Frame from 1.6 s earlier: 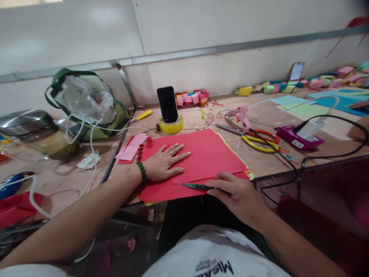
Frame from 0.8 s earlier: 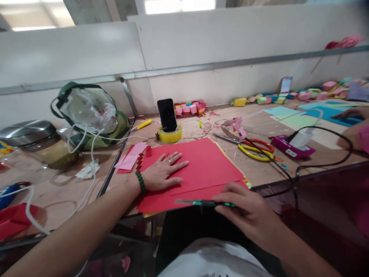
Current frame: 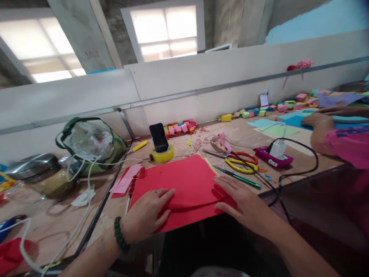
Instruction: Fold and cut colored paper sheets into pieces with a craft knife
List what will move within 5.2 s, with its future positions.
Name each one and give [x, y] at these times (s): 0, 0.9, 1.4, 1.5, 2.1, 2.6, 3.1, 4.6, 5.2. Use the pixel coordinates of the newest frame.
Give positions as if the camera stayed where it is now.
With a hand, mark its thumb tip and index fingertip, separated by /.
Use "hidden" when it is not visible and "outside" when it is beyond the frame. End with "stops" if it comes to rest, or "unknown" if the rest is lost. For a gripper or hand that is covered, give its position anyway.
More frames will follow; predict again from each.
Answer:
small red paper piece: [193, 203] [186, 200] [194, 184] [194, 182] [185, 177] [179, 197] [186, 202] [173, 180] [182, 197]
large cut red paper sheet: [176, 178] [150, 183] [118, 185] stops
left hand: [166, 210]/[174, 192] [137, 210]/[146, 191] [187, 187]/[182, 192] [186, 184]/[180, 190] [181, 182]/[178, 185] [173, 183]/[177, 181] [178, 188]/[181, 186] [165, 163]/[165, 165] [172, 178]/[170, 178]
right hand: [218, 202]/[215, 182] [215, 208]/[214, 216] [206, 185]/[205, 176] [206, 175]/[205, 175] [188, 175]/[200, 173] [179, 190]/[197, 185] [184, 188]/[198, 191] unknown

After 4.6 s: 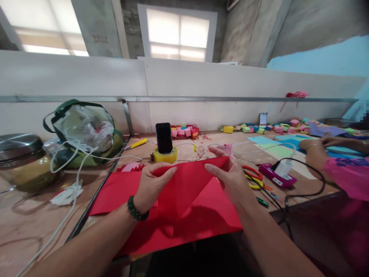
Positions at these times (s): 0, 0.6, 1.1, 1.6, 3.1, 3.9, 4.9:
small red paper piece: [186, 189] [196, 210] [196, 211] [199, 215] [198, 224] [195, 214] [194, 220]
left hand: [178, 168]/[176, 170] [188, 186]/[183, 185] [191, 189]/[185, 194] [191, 194]/[184, 194] [189, 199]/[183, 197] [188, 195]/[181, 193] [188, 195]/[181, 195]

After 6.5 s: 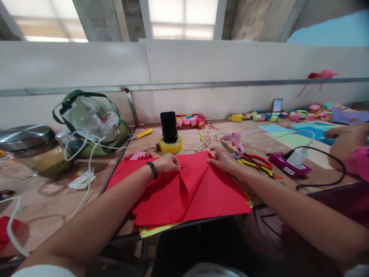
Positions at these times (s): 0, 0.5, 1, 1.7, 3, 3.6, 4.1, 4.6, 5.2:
small red paper piece: [186, 187] [184, 189] [182, 191] [188, 192] [185, 184] [184, 185] [180, 185] [186, 172] [198, 201]
left hand: [182, 169]/[179, 168] [182, 170]/[192, 174] [190, 171]/[207, 167] [190, 187]/[204, 186] [173, 231]/[192, 209] [167, 236]/[190, 214] [166, 239]/[189, 215] [164, 187]/[161, 166] [177, 196]/[185, 199]
right hand: [208, 160]/[209, 150] [208, 160]/[210, 151] [208, 160]/[209, 152] [207, 160]/[209, 151] [204, 169]/[208, 169] [208, 161]/[207, 158] [188, 177]/[182, 164] [199, 149]/[200, 151] [218, 207]/[211, 200]

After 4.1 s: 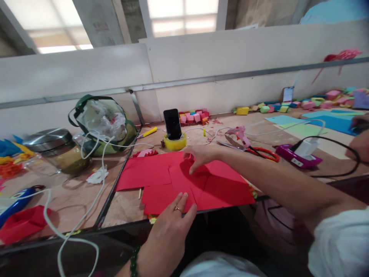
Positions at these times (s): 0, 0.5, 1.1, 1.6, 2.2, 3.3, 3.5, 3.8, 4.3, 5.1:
small red paper piece: [184, 178] [189, 165] [202, 193] [205, 181] [201, 180] [199, 179] [199, 180] [200, 180] stops
left hand: [173, 226]/[194, 206] [169, 179]/[165, 160] [182, 188]/[190, 191] [188, 180]/[183, 182] [187, 177]/[186, 166] [186, 180]/[176, 183] [185, 178]/[180, 179] [185, 178]/[184, 175] stops
right hand: [193, 171]/[187, 159] [200, 143]/[202, 145] [221, 198]/[215, 192] unknown

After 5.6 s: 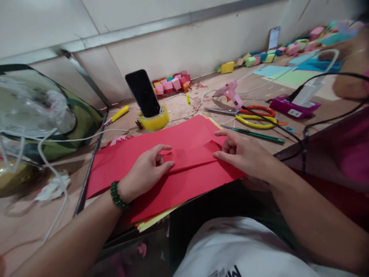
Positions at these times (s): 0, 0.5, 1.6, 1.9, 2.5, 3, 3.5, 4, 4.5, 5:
small red paper piece: [193, 156] [191, 156] [194, 156] [195, 157] [195, 158] [195, 158] [192, 157] [186, 160] [189, 160] [197, 159]
left hand: [174, 161]/[172, 151] [174, 160]/[172, 151] [168, 163]/[181, 165] [174, 170]/[180, 168] [169, 176]/[178, 169] [166, 178]/[179, 171] [164, 174]/[185, 169] [165, 175]/[185, 171] stops
right hand: [216, 153]/[213, 137] [215, 152]/[213, 136] [216, 153]/[213, 137] [217, 154]/[213, 137] [218, 155]/[214, 136] [217, 154]/[214, 132] [217, 143]/[205, 142] [209, 167]/[190, 169] [206, 171]/[200, 175] unknown

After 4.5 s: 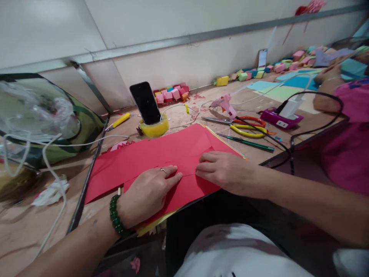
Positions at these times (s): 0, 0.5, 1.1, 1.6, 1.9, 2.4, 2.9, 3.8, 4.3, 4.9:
small red paper piece: [187, 165] [195, 164] [199, 162] [198, 163] [197, 162] [194, 164] [194, 164] [197, 168] [195, 164] [196, 164]
left hand: [163, 181]/[182, 176] [163, 182]/[182, 178] [180, 177]/[184, 179] [188, 178]/[186, 154] [187, 179]/[182, 151] [188, 178]/[182, 150] [186, 178]/[185, 148] [182, 175]/[177, 180] [178, 168]/[172, 172] [177, 168]/[187, 152]

